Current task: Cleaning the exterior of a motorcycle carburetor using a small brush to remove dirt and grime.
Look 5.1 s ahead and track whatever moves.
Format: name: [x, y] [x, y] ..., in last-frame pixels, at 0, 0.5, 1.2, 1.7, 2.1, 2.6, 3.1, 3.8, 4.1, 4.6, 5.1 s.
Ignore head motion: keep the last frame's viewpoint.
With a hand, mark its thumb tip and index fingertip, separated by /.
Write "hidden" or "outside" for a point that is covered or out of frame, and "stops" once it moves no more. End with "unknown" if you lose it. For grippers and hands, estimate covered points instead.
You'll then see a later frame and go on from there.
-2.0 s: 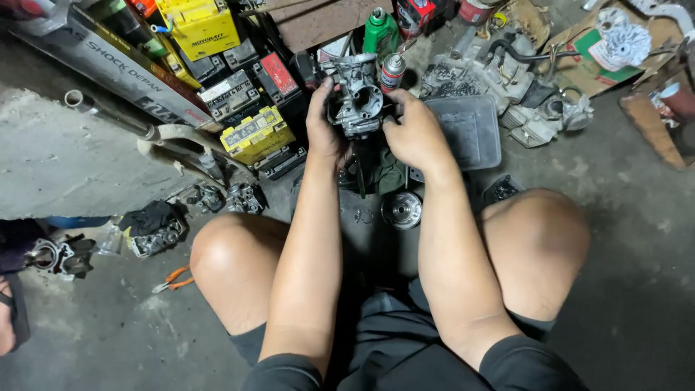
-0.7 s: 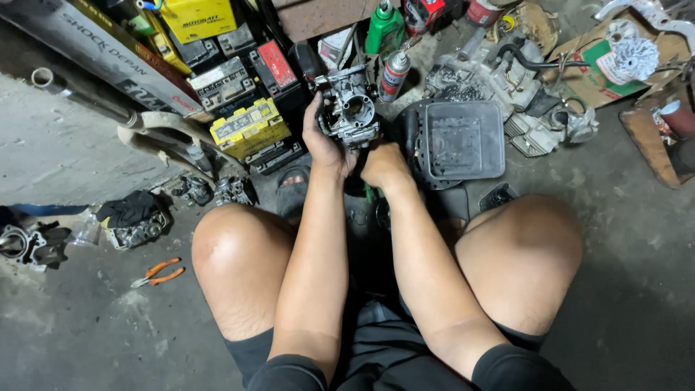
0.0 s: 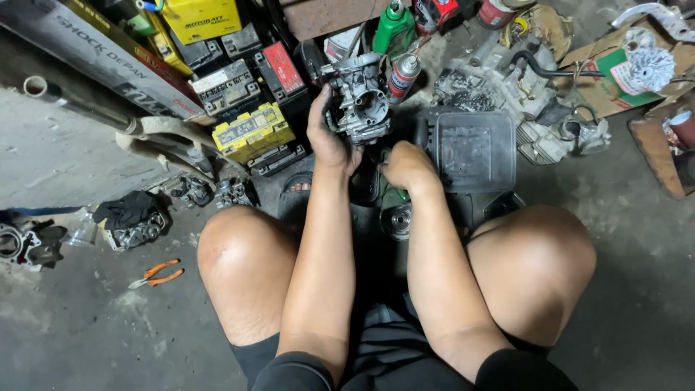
silver metal carburetor: [358, 99] [359, 95] [359, 111] [361, 123] [358, 121] [361, 107] [356, 102] [363, 119] [362, 117] stops
small dark toothbrush: [386, 156] [412, 160] [434, 108] [424, 118] [424, 115] [414, 101] [410, 82] [410, 101] [404, 92] [408, 77] [424, 103]
left hand: [325, 87]/[341, 82] [322, 79]/[340, 76] [330, 96]/[349, 95] [338, 108]/[343, 94] [335, 114]/[338, 95] [330, 94]/[351, 87] [325, 94]/[353, 81] [333, 102]/[347, 103] [334, 105]/[347, 96] [326, 107]/[351, 91] [330, 111]/[345, 97]
right hand: [390, 166]/[394, 167] [425, 161]/[420, 164] [444, 124]/[429, 116] [432, 126]/[426, 119] [437, 123]/[430, 115] [426, 106]/[411, 100] [415, 86]/[424, 78] [415, 95]/[399, 99] [413, 88]/[397, 91] [418, 73]/[399, 73] [426, 90]/[410, 101]

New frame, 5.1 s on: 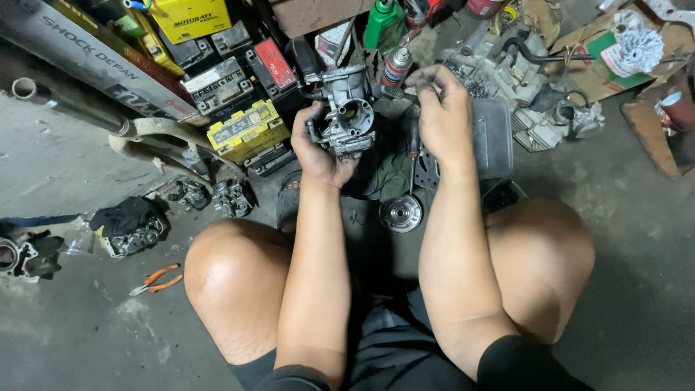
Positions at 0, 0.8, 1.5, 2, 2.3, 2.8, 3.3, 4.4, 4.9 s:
silver metal carburetor: [344, 111] [351, 116] [358, 116] [358, 111] [358, 109] [362, 106] [357, 103] [350, 101] [341, 97]
small dark toothbrush: [410, 96] [405, 97] [402, 99] [407, 93] [403, 100] [406, 95] [395, 107] [400, 117] [405, 118]
left hand: [317, 107]/[332, 92] [323, 114]/[333, 91] [344, 113]/[340, 87] [353, 120]/[336, 82] [361, 122]/[341, 79] [368, 122]/[341, 76] [366, 121]/[335, 74] [362, 103]/[324, 71] [347, 101]/[310, 71]
right hand: [412, 82]/[397, 94] [408, 80]/[406, 105] [402, 83]/[413, 104] [401, 92]/[417, 89] [396, 96]/[418, 94] [401, 89]/[422, 92] [391, 102]/[410, 104] [409, 119]/[411, 117] [405, 115]/[415, 117]

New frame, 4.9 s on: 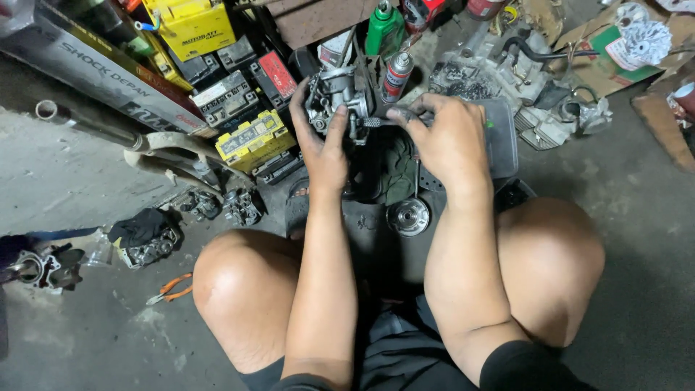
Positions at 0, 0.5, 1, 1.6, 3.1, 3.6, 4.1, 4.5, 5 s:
silver metal carburetor: [338, 104] [323, 109] [322, 114] [316, 117] [324, 115] [339, 112] [339, 117] [333, 115] [331, 116]
small dark toothbrush: [402, 122] [398, 121] [395, 122] [389, 137] [388, 122] [405, 118] [403, 126] [408, 127] [401, 121]
left hand: [344, 107]/[307, 81] [315, 106]/[292, 91] [281, 115]/[299, 102] [271, 118]/[290, 100] [289, 117]/[301, 99] [324, 117]/[309, 91] [330, 125]/[312, 92] [326, 118]/[304, 84] [316, 119]/[298, 98]
right hand: [401, 119]/[413, 120] [400, 116]/[408, 125] [399, 124]/[409, 123] [394, 144]/[394, 132] [400, 119]/[393, 121] [407, 119]/[406, 115] [414, 131]/[410, 125] [415, 131]/[409, 125] [404, 127]/[404, 120]

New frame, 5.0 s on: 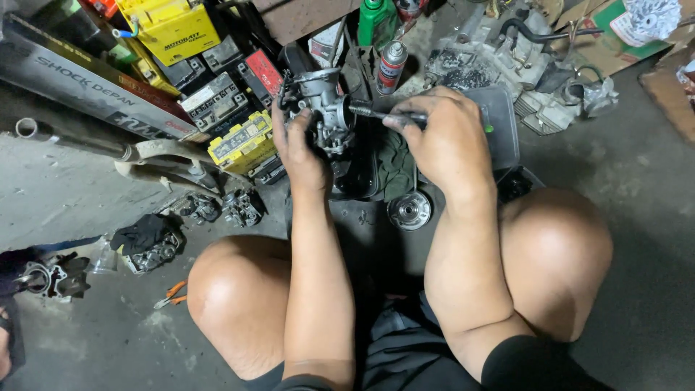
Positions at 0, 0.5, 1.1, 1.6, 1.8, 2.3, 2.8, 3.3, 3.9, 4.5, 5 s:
silver metal carburetor: [321, 113] [326, 115] [319, 114] [317, 114] [327, 115] [333, 115] [350, 130] [355, 129] [348, 123] [344, 113] [341, 108]
small dark toothbrush: [393, 116] [385, 124] [398, 106] [387, 129] [380, 126] [410, 112] [412, 116] [402, 131] [401, 128] [396, 123] [392, 136]
left hand: [305, 118]/[286, 96] [310, 115]/[301, 87] [285, 109]/[285, 88] [298, 122]/[282, 92] [314, 124]/[298, 89] [330, 124]/[309, 81] [327, 149]/[335, 90] [343, 149]/[345, 94] [343, 141]/[328, 88] [336, 117]/[320, 85] [334, 109]/[313, 78]
right hand: [396, 122]/[396, 114] [384, 124]/[380, 122] [409, 112]/[406, 110] [395, 133]/[390, 128] [381, 125]/[378, 124] [426, 119]/[421, 111] [418, 121]/[405, 114] [410, 136]/[401, 129] [411, 134]/[405, 127] [404, 126]/[401, 117] [397, 141]/[389, 134]

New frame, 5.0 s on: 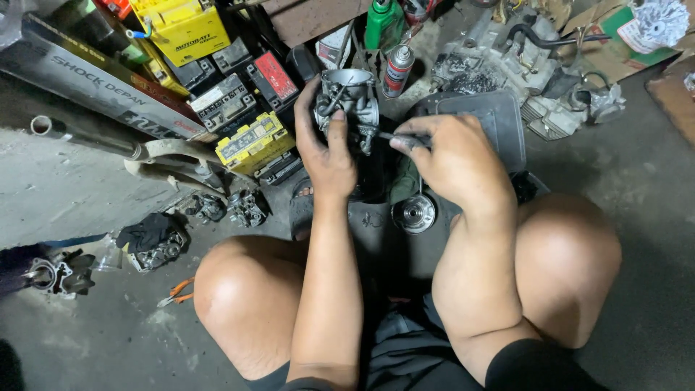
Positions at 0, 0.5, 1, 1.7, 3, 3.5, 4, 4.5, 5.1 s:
silver metal carburetor: [347, 110] [344, 106] [341, 106] [342, 116] [317, 116] stops
small dark toothbrush: [397, 138] [400, 128] [396, 134] [385, 144] [391, 148] [391, 148] [381, 152] [387, 148] [380, 149]
left hand: [341, 111]/[321, 80] [335, 110]/[310, 79] [333, 107]/[307, 79] [330, 129]/[312, 80] [295, 136]/[275, 86] [294, 136]/[276, 89] [294, 139]/[277, 88] [292, 136]/[270, 89] [297, 139]/[280, 87]
right hand: [403, 143]/[395, 136] [413, 135]/[405, 126] [404, 140]/[397, 133] [397, 148]/[384, 145] [402, 156]/[393, 152] [403, 155]/[395, 149] [394, 157]/[381, 155] [399, 157]/[390, 150] [390, 155]/[379, 147]

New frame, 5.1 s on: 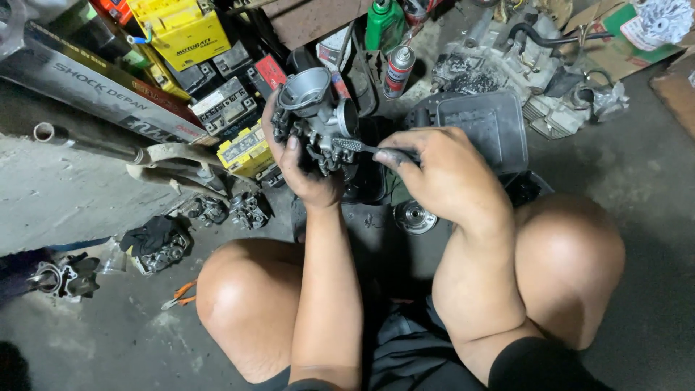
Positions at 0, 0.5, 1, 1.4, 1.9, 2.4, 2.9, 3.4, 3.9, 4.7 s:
silver metal carburetor: [315, 119] [303, 126] [306, 125] [302, 127] [306, 128] [301, 126] [302, 126] [304, 126] [317, 125] [338, 124]
small dark toothbrush: [378, 151] [384, 152] [378, 162] [380, 162] [393, 151] [411, 121] [383, 133] [384, 136] [379, 133] [405, 141]
left hand: [294, 141]/[276, 89] [259, 139]/[266, 112] [262, 135]/[270, 107] [259, 137]/[272, 118] [259, 134]/[276, 117] [250, 138]/[266, 114] [251, 137]/[271, 111] [257, 137]/[274, 111] [271, 131]/[287, 125] [330, 140]/[314, 81]
right hand: [388, 156]/[377, 149] [394, 155]/[383, 153] [387, 161]/[377, 162] [389, 160]/[380, 161] [398, 153]/[391, 153] [421, 129]/[419, 121] [389, 147]/[388, 131] [391, 137]/[394, 128] [395, 134]/[384, 129] [411, 143]/[402, 135]

